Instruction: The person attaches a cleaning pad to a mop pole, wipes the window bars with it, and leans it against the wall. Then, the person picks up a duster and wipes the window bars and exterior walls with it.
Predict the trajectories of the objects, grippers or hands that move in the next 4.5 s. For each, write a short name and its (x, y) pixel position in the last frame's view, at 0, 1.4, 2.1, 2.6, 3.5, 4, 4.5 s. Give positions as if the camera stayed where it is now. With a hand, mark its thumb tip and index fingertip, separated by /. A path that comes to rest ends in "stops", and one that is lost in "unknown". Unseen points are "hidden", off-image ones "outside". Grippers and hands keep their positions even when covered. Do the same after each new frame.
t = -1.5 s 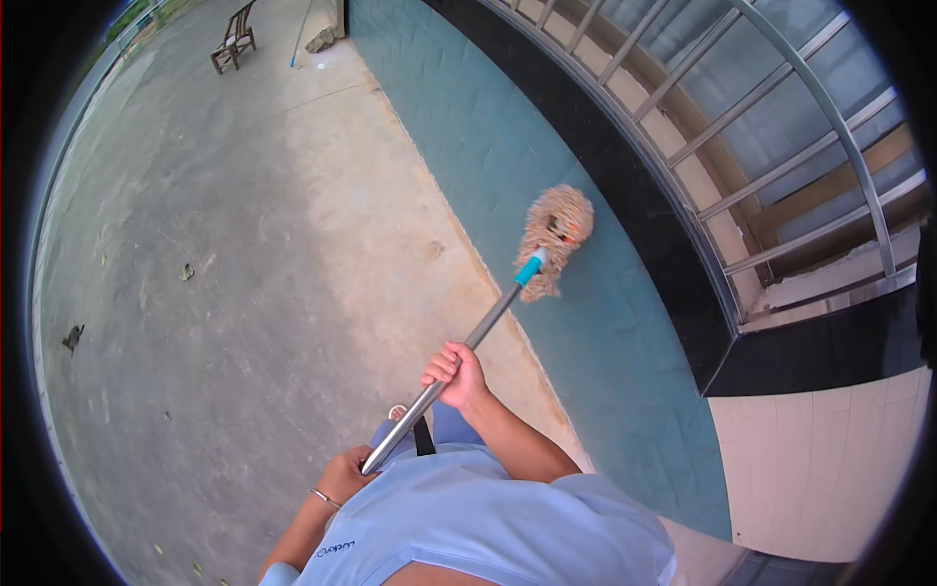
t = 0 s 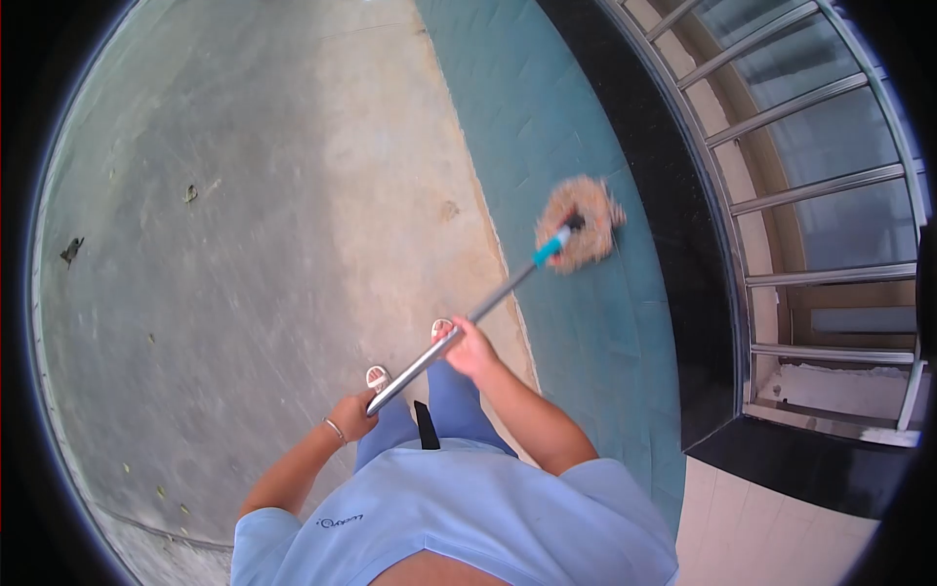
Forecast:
long-handled beige duster: (505, 289) (487, 264) (477, 273) (469, 205) (489, 318) (488, 86) (484, 227)
left hand: (375, 411)/(376, 401) (403, 387)/(400, 378) (428, 366)/(425, 361) (454, 297)/(447, 291) (382, 425)/(381, 416) (438, 231)/(429, 220) (354, 357)/(350, 342)
right hand: (455, 315)/(452, 325) (452, 305)/(451, 309) (458, 306)/(458, 309) (461, 229)/(460, 233) (445, 349)/(447, 352) (469, 119)/(468, 125) (430, 261)/(430, 264)

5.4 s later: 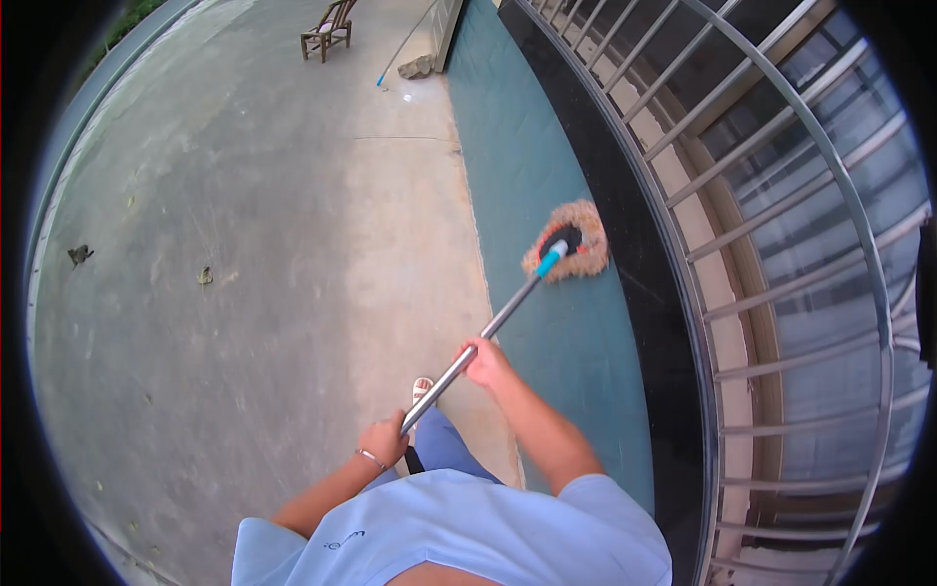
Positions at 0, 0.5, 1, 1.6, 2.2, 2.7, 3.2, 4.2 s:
long-handled beige duster: (514, 303) (511, 210) (479, 407) (478, 279) (478, 284) (470, 429) (465, 279) (462, 415)
left hand: (404, 436)/(401, 424) (438, 340)/(431, 330) (360, 477)/(360, 465) (400, 372)/(396, 363) (405, 379)/(402, 370) (355, 469)/(360, 462) (411, 354)/(408, 348) (384, 454)/(386, 450)
right hand: (467, 339)/(466, 345) (482, 243)/(481, 248) (437, 424)/(437, 424) (448, 308)/(449, 311) (450, 314)/(449, 317) (430, 442)/(430, 443) (445, 308)/(446, 310) (435, 431)/(435, 432)

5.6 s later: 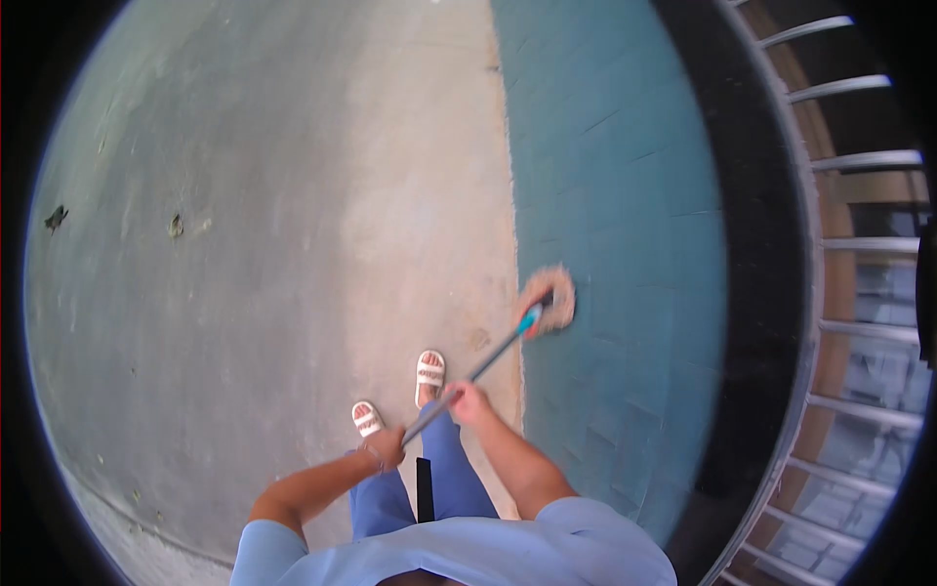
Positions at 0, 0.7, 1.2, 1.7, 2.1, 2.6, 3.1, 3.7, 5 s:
long-handled beige duster: (493, 356) (506, 462) (595, 162) (596, 41) (559, 156) (553, 25) outside outside outside
left hand: (401, 448)/(400, 436) (350, 518)/(350, 505) (462, 353)/(454, 335) (508, 171)/(495, 158) (367, 305)/(358, 281) (403, 128)/(399, 114) outside (429, 52)/(426, 49) (487, 16)/(482, 18)
right hand: (455, 382)/(453, 384) (441, 456)/(444, 451) (529, 211)/(529, 216) (543, 81)/(544, 85) (471, 189)/(472, 195) (496, 56)/(493, 61) outside (484, 22)/(484, 23) (490, 8)/(490, 8)

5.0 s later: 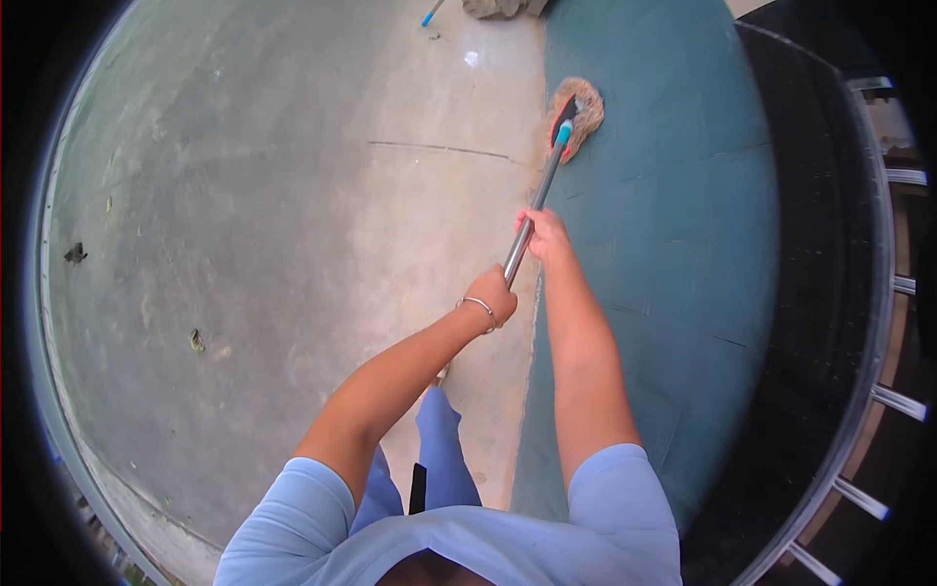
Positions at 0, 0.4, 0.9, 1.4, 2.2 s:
long-handled beige duster: (546, 182) (514, 276) (470, 479) (527, 352) (624, 80)
left hand: (503, 294)/(496, 288) (453, 383)/(447, 372) (379, 529)/(381, 520) (392, 484)/(391, 467) (357, 372)/(355, 352)
right hand: (524, 209)/(524, 211) (482, 310)/(483, 311) (434, 476)/(434, 475) (453, 389)/(454, 391) (459, 192)/(469, 201)

